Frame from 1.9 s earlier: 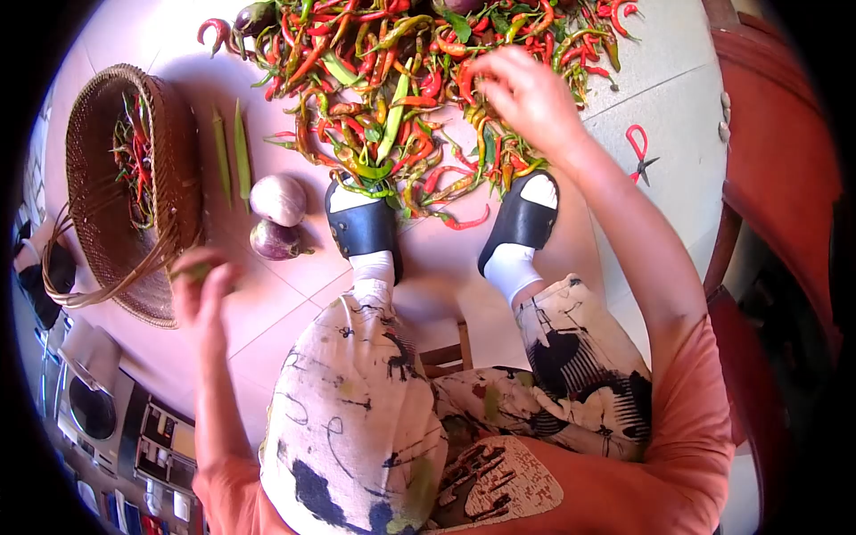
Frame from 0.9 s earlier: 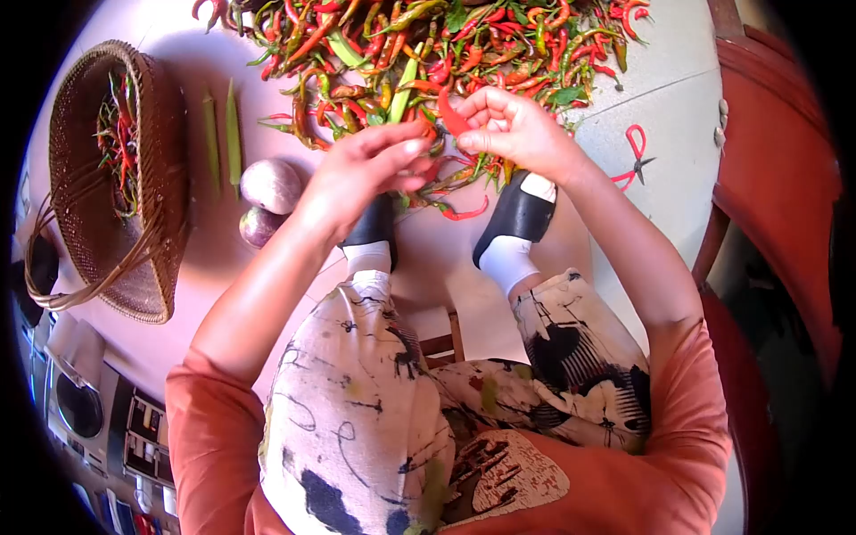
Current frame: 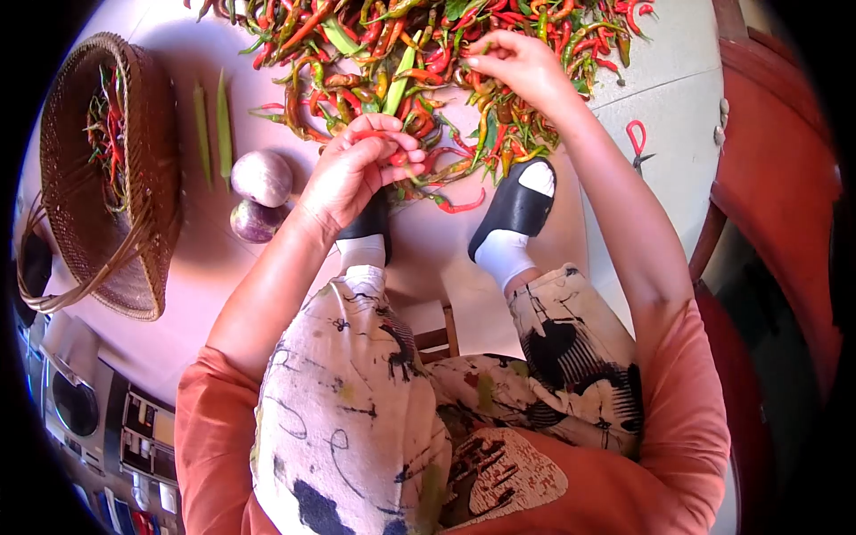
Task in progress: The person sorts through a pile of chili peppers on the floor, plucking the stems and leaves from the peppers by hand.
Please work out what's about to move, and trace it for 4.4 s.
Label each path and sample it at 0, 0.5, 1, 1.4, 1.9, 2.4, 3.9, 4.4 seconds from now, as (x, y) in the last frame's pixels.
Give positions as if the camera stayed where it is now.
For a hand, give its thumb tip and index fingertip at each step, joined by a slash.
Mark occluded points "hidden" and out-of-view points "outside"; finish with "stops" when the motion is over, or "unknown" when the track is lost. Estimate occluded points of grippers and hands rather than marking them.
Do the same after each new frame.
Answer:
plump red chili pepper: (389, 147) (381, 136) (409, 158) (409, 153) hidden hidden hidden hidden
bunch of red and brownish chili peppers: hidden hidden hidden hidden (431, 133) (418, 154) (408, 164) (416, 183)
slender orange-red chili pepper: hidden (529, 78) (529, 78) (529, 78) (529, 78) (501, 112) (428, 171) (426, 190)
left hand: (389, 127)/(400, 126) (420, 136)/(432, 129) (432, 168)/(438, 158) (438, 160)/(442, 160) (447, 153)/(451, 151) (430, 144)/(434, 151) (422, 144)/(435, 138) (431, 165)/(438, 170)
right hand: (467, 61)/(469, 54) (440, 116)/(434, 112) (498, 110)/(517, 103) (493, 117)/(511, 109) (446, 176)/(452, 159) (525, 117)/(518, 100) (438, 172)/(437, 163) (546, 131)/(545, 123)

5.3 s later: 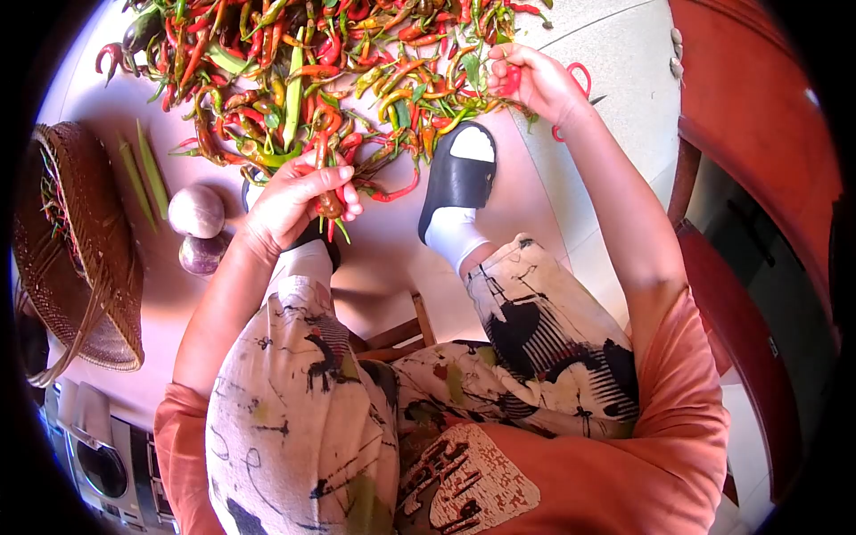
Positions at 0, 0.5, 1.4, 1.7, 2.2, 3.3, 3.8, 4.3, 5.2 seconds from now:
bunch of red and brownish chili peppers: (329, 189) (324, 189) (319, 166) (314, 172) (319, 171) hidden hidden hidden hidden
small red chili pepper: (508, 83) (473, 99) (388, 147) (388, 141) (390, 131) hidden hidden hidden hidden
left hand: (343, 168)/(347, 170) (342, 168)/(344, 174) (318, 142)/(342, 134) (315, 147)/(337, 138) (339, 153)/(344, 148) (85, 358)/(83, 351) (185, 310)/(178, 304) (317, 145)/(315, 142) (304, 192)/(306, 173)
right hand: (497, 54)/(478, 50) (450, 65)/(438, 58) (355, 136)/(332, 119) (356, 117)/(336, 100) (364, 103)/(346, 89) (492, 281)/(489, 288) (466, 165)/(461, 157) (344, 70)/(336, 56) (328, 94)/(338, 86)

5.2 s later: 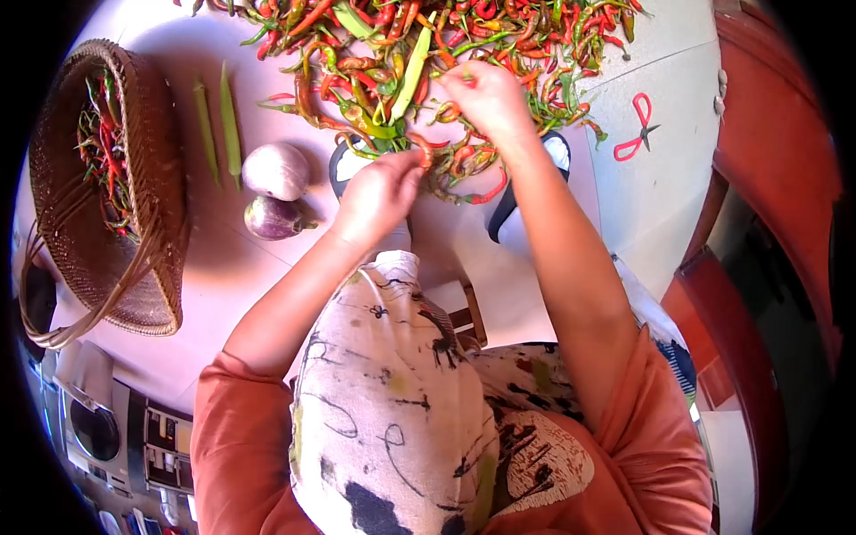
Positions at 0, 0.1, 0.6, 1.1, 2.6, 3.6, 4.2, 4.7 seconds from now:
curved orange chili pepper: (423, 148) (422, 162) (427, 154) (403, 147) hidden hidden hidden hidden
long red chili pepper: hidden hidden hidden hidden (295, 4) (318, 34) (298, 89) (305, 70)
curved red chili pepper: hidden hidden hidden hidden hidden (439, 27) (337, 10) (363, 92)
left hand: (416, 169)/(418, 151) (415, 178)/(422, 175) (427, 169)/(440, 165) (418, 163)/(417, 154) (293, 38)/(283, 40) (293, 20)/(331, 7) (288, 47)/(314, 45) (325, 58)/(341, 45)
right hand: (446, 82)/(453, 76) (469, 93)/(471, 89) (458, 113)/(463, 103) (431, 136)/(421, 119) (390, 29)/(385, 24) outside (353, 21)/(354, 7) (331, 28)/(340, 15)

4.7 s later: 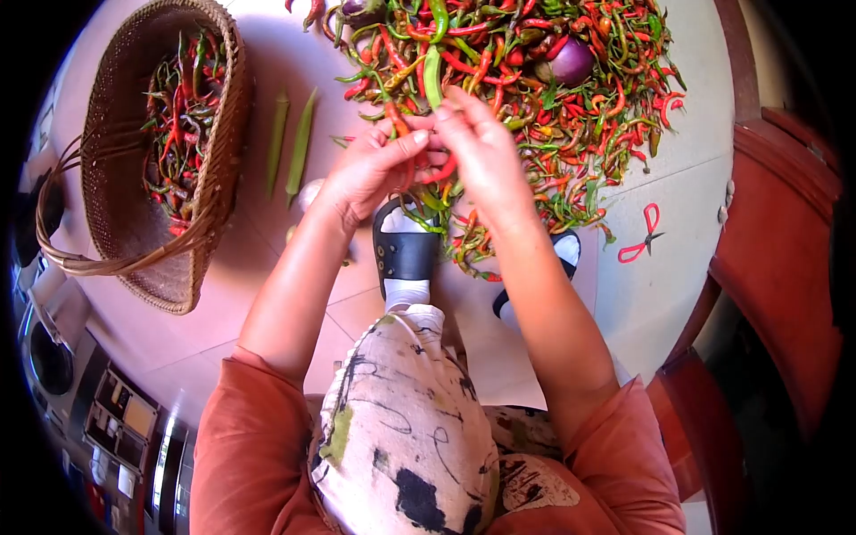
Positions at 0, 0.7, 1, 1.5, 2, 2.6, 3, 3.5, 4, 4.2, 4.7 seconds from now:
long red chili pepper: (401, 134) (174, 116) hidden hidden hidden hidden hidden hidden hidden hidden hidden
stubby red chili pepper with green stem: (356, 90) (356, 90) (356, 90) (356, 90) (365, 59) (351, 122) (351, 160) (343, 161) (360, 134) (319, 136) (313, 130)
left hand: (423, 132)/(433, 123) (117, 150)/(167, 80) (132, 136)/(167, 94) (341, 85)/(336, 77) (369, 69)/(354, 68) (349, 105)/(351, 100) (328, 144)/(358, 135) (328, 148)/(346, 130) (361, 138)/(356, 129) (324, 136)/(317, 131) (368, 149)/(352, 134)
right hand: (437, 110)/(439, 95) (411, 105)/(413, 69) (438, 140)/(441, 135) (410, 99)/(408, 89) (422, 141)/(429, 120) (441, 178)/(437, 161) (419, 126)/(410, 110) (452, 163)/(452, 146) (419, 125)/(418, 122) (406, 128)/(410, 123) (397, 131)/(400, 126)

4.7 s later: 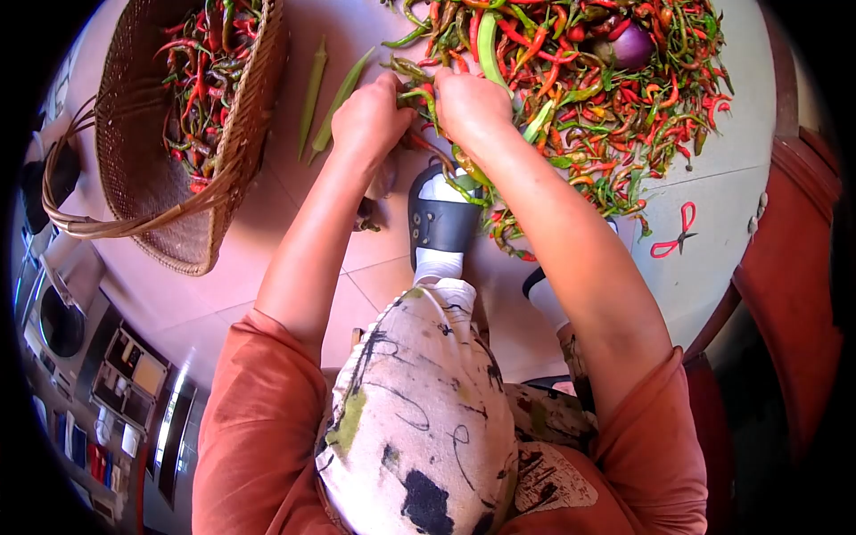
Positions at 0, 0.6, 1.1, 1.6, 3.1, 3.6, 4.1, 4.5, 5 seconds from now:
stubby red chili pepper with green stem: (353, 85) (345, 75) (354, 67) hidden hidden (399, 155) (400, 182) (400, 179) (417, 176)
curved yellow-green chili pepper: (421, 98) (397, 76) (405, 53) (429, 67) stops
orange-green mottled chili pepper: hidden hidden hidden hidden hidden (444, 166) (433, 172) (428, 128) (429, 120)
short red chili pepper: hidden (444, 111) (462, 86) (580, 130) hidden hidden hidden hidden hidden
left hand: (412, 110)/(395, 94) (386, 80)/(387, 75) (391, 70)/(382, 58) (438, 121)/(446, 111) (444, 161)/(450, 146) (438, 159)/(447, 163) (423, 158)/(445, 148) (419, 147)/(434, 140) (429, 139)/(446, 125)
right hand: (444, 94)/(447, 89) (446, 91)/(446, 83) (458, 96)/(461, 84) (601, 117)/(572, 103) (560, 139)/(543, 128) (501, 121)/(495, 111) (498, 128)/(497, 120) (496, 127)/(491, 120) (534, 135)/(532, 125)

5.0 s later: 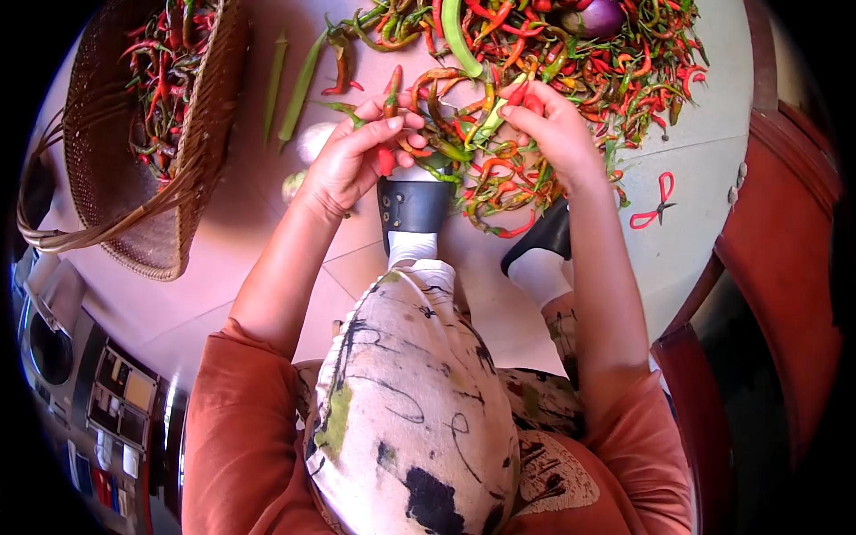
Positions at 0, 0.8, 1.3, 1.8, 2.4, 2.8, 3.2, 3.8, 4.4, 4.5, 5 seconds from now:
stubby red chili pepper with green stem: (383, 155) (158, 115) hidden hidden hidden hidden hidden hidden hidden hidden hidden
orange-green mottled chili pepper: (392, 96) (130, 100) hidden hidden hidden hidden hidden hidden hidden hidden hidden
pale green okra pod: (495, 116) (495, 116) (495, 116) (495, 116) (495, 116) (495, 116) (510, 108) (489, 137) stops
left hand: (392, 116)/(410, 101) (93, 138)/(139, 32) (117, 64)/(121, 39) (437, 127)/(443, 122) (455, 137)/(451, 131) (463, 120)/(460, 117) (424, 114)/(420, 95) (396, 135)/(402, 113) (389, 146)/(400, 129) (393, 155)/(405, 140) (434, 137)/(435, 131)
right hand: (503, 106)/(500, 96) (491, 106)/(494, 86) (463, 107)/(467, 112) (568, 139)/(563, 124) (490, 124)/(491, 116) (527, 155)/(530, 148) (510, 122)/(507, 116) (498, 115)/(490, 102) (492, 123)/(490, 115) (490, 122)/(486, 111) (519, 119)/(517, 104)

